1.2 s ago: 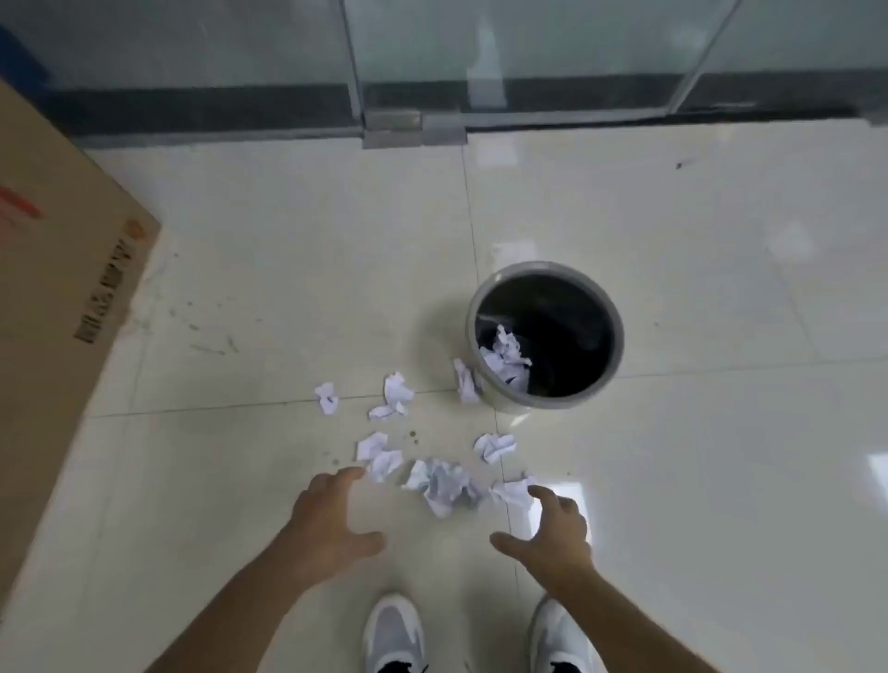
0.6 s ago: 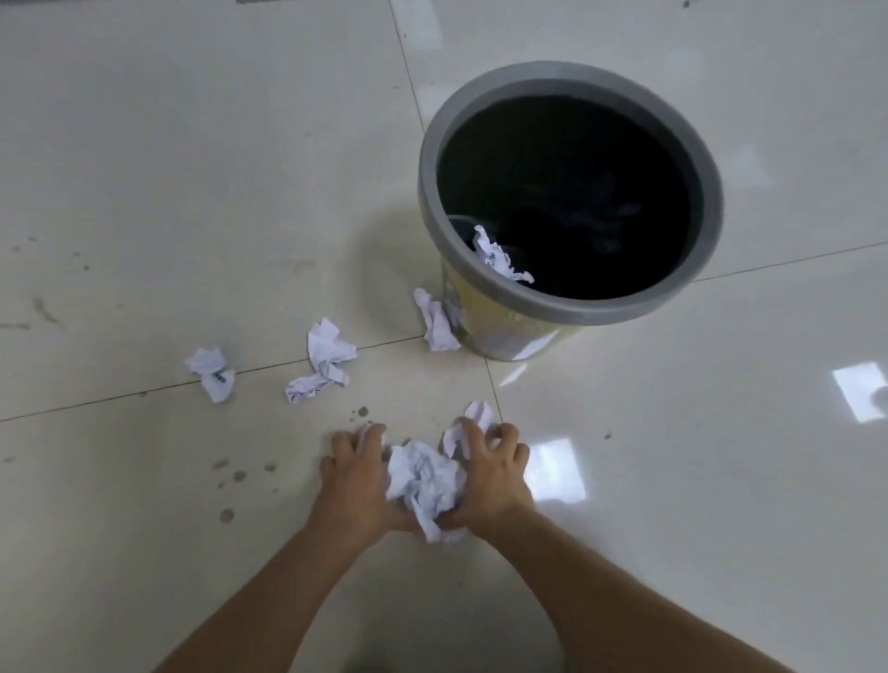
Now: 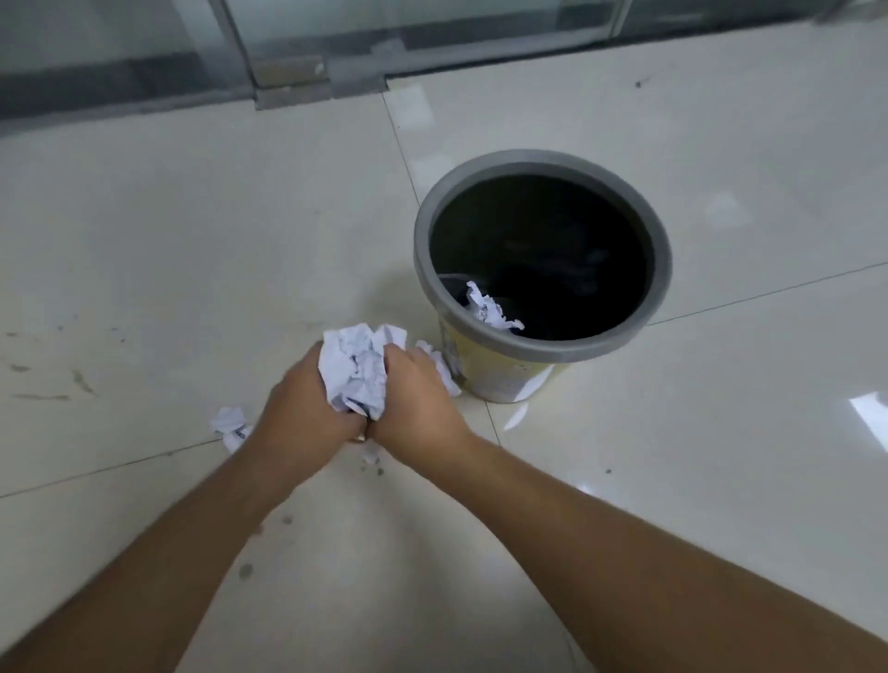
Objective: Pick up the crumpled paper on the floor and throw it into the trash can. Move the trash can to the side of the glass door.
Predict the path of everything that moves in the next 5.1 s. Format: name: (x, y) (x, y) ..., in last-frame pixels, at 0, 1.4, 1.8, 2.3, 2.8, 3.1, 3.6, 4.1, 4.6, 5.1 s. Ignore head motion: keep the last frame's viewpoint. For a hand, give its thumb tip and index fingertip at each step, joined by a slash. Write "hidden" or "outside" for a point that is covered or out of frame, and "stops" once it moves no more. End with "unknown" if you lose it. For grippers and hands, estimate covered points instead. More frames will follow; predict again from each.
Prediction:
large bunch of crumpled white paper: (357, 368) (494, 302) (494, 302) (494, 302) (494, 302) (494, 302) (494, 302) hidden hidden hidden
small bunch of crumpled white paper: (333, 407) (333, 407) (333, 407) (364, 409) (308, 350) (357, 147) (555, 151) (503, 295) hidden hidden
left hand: (368, 411)/(365, 384) (225, 385)/(171, 360) (300, 481)/(255, 415) (360, 450)/(349, 391) (306, 372)/(295, 347) (368, 186)/(341, 139) (552, 229)/(536, 141) (415, 211)/(365, 178) (436, 265)/(427, 231) unknown
right hand: (354, 428)/(370, 370) (326, 409)/(304, 334) (403, 418)/(419, 347) (371, 446)/(376, 390) (318, 367)/(318, 340) (359, 187)/(367, 120) (560, 192)/(569, 122) (659, 238)/(719, 175) (650, 282)/(648, 240) unknown

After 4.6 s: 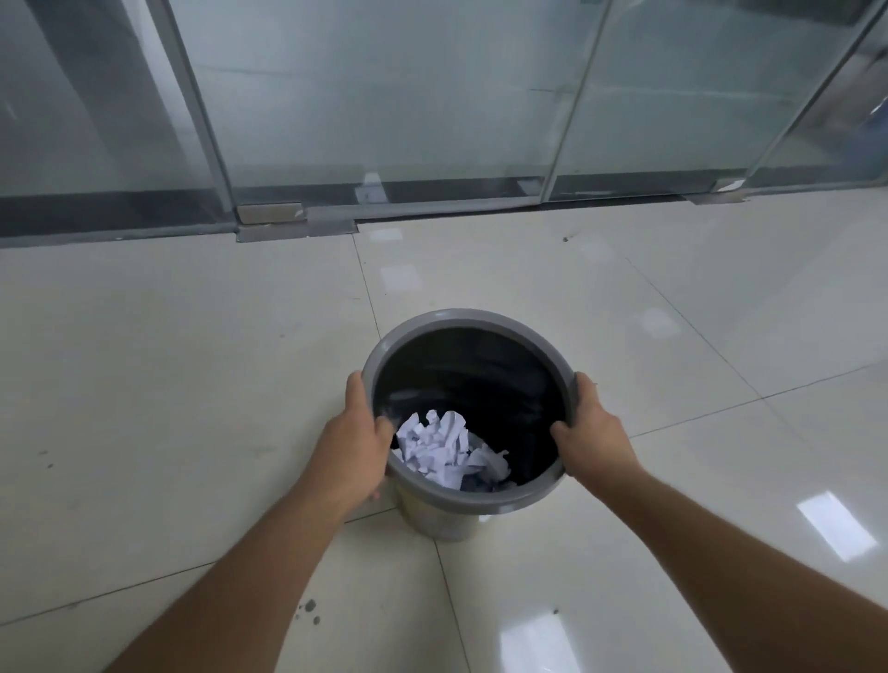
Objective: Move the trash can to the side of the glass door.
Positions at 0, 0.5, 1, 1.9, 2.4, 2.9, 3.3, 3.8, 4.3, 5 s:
yellow trash can with gray rim: (468, 420) hidden hidden hidden hidden hidden hidden outside outside (804, 228)

